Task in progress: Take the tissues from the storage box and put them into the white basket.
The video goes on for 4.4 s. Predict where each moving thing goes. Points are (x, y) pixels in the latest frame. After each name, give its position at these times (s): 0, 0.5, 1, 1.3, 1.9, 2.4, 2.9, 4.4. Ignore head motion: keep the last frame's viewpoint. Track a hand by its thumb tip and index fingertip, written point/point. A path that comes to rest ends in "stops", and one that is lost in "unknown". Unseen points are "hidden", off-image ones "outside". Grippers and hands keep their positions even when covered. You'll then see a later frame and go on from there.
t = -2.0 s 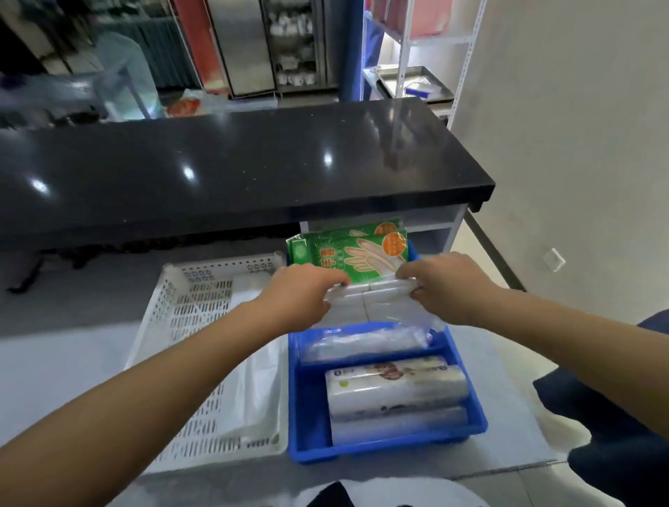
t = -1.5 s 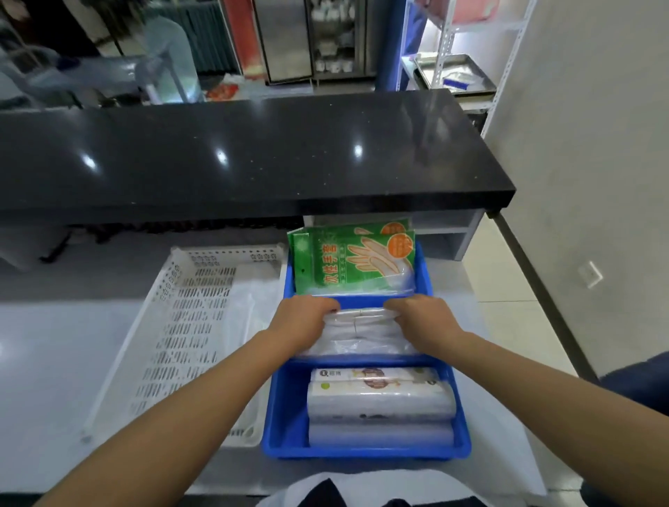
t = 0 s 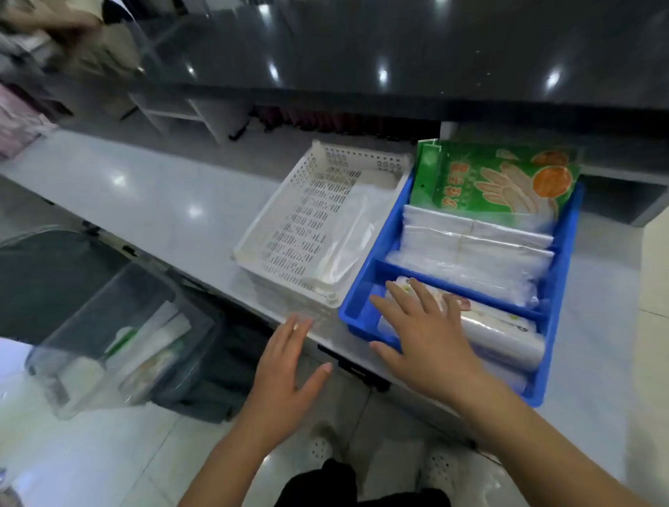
white rubber-banded tissue bundle: (153, 345) (153, 345) (153, 345) (153, 345) (153, 345) (154, 345) (161, 350) (143, 328)
left hand: (329, 364)/(312, 314) (225, 384)/(213, 333) (93, 416)/(85, 387) (53, 423)/(42, 407) (66, 358)/(68, 351) (126, 362)/(129, 348) (128, 364)/(137, 358) (131, 341)/(139, 329)
right hand: (371, 338)/(371, 290) (285, 343)/(308, 302) (84, 424)/(112, 379) (62, 392)/(84, 360) (97, 335)/(112, 323) (146, 341)/(149, 326) (139, 339)/(159, 338) (127, 323)/(130, 319)

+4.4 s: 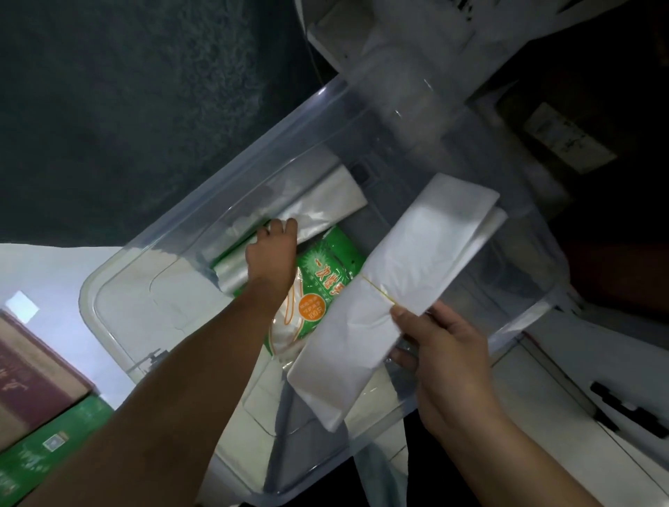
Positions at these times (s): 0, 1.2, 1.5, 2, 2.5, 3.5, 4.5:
white rubber-banded tissue bundle: (384, 295) outside outside hidden hidden outside hidden
white rubber-banded tissue bundle: (295, 225) hidden hidden hidden hidden outside hidden

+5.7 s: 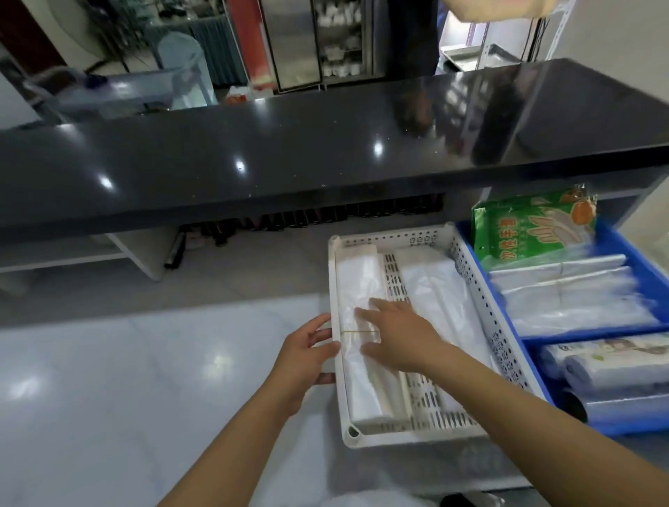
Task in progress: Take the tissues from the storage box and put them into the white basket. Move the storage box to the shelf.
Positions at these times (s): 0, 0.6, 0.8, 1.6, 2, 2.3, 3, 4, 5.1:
white rubber-banded tissue bundle: (366, 332) (368, 335) (371, 344) hidden hidden hidden hidden (312, 489) hidden
left hand: (340, 340)/(339, 312) (335, 343)/(336, 318) (334, 348)/(332, 323) outside outside outside outside outside outside
right hand: (362, 342)/(355, 304) (362, 342)/(356, 308) (366, 343)/(363, 312) outside outside outside outside outside unknown

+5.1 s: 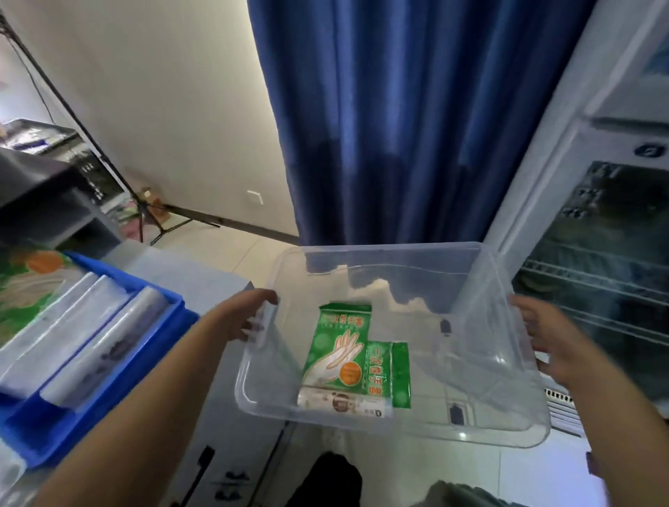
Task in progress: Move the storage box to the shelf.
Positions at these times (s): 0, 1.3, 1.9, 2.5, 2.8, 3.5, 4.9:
clear plastic storage box: (389, 343) (252, 189) (195, 167) (110, 176) (51, 187) outside outside
left hand: (278, 304)/(268, 309) (189, 202)/(178, 223) (135, 181)/(139, 184) (49, 186)/(55, 198) outside outside outside
right hand: (503, 301)/(498, 316) (258, 124)/(264, 132) (193, 114)/(202, 119) (106, 127)/(112, 130) (36, 142)/(44, 147) outside outside

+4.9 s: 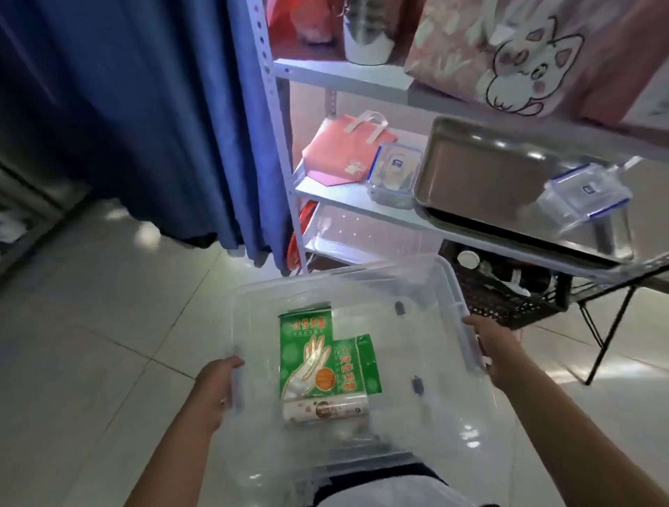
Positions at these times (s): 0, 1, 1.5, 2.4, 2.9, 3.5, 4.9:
clear plastic storage box: (355, 371) (330, 345) (333, 333) stops
clear plastic box lid: (366, 235) (366, 235) (366, 235) (369, 242) (360, 267) (341, 300) (345, 328)
left hand: (242, 360)/(240, 361) (276, 298)/(277, 302) (293, 295)/(294, 297) (308, 256)/(312, 256) (303, 263)/(307, 258) (286, 248)/(287, 244) (293, 307)/(294, 299)
right hand: (461, 323)/(461, 329) (389, 351)/(389, 357) (383, 346)/(385, 345) (361, 357)/(380, 348) (373, 332)/(394, 330) (370, 350)/(378, 347) (375, 355)/(385, 359)

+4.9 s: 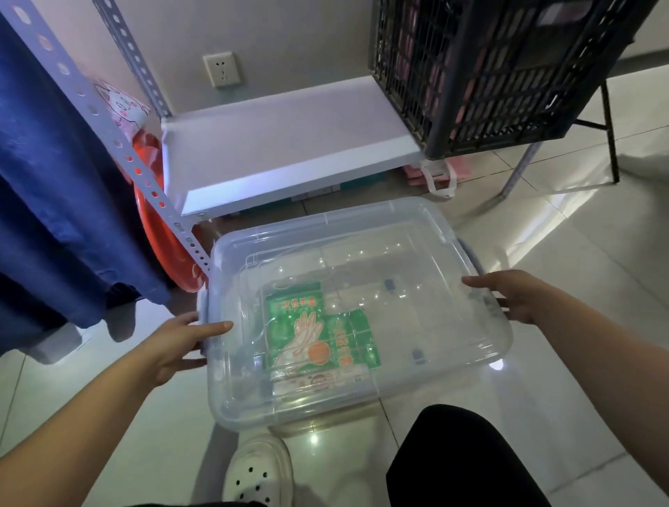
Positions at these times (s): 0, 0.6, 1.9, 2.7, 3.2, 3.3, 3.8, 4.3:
clear plastic storage box: (353, 329) (354, 326) (335, 185) (288, 113) (279, 103) (278, 105) (275, 88) (276, 80)
clear plastic box lid: (353, 305) (354, 303) (329, 110) (283, 50) (278, 41) (277, 40) (276, 22) (277, 18)
left hand: (234, 330)/(224, 320) (232, 334)/(218, 312) (92, 198)/(140, 195) (125, 142)/(113, 85) (146, 116)/(97, 53) (167, 125)/(125, 64) (177, 103)/(108, 10) (195, 115)/(137, 13)
right hand: (457, 288)/(467, 289) (461, 287)/(473, 280) (583, 140)/(563, 114) (426, 90)/(448, 45) (356, 96)/(363, 52) (358, 87)/(365, 42) (341, 51)/(357, 6) (327, 61)/outside

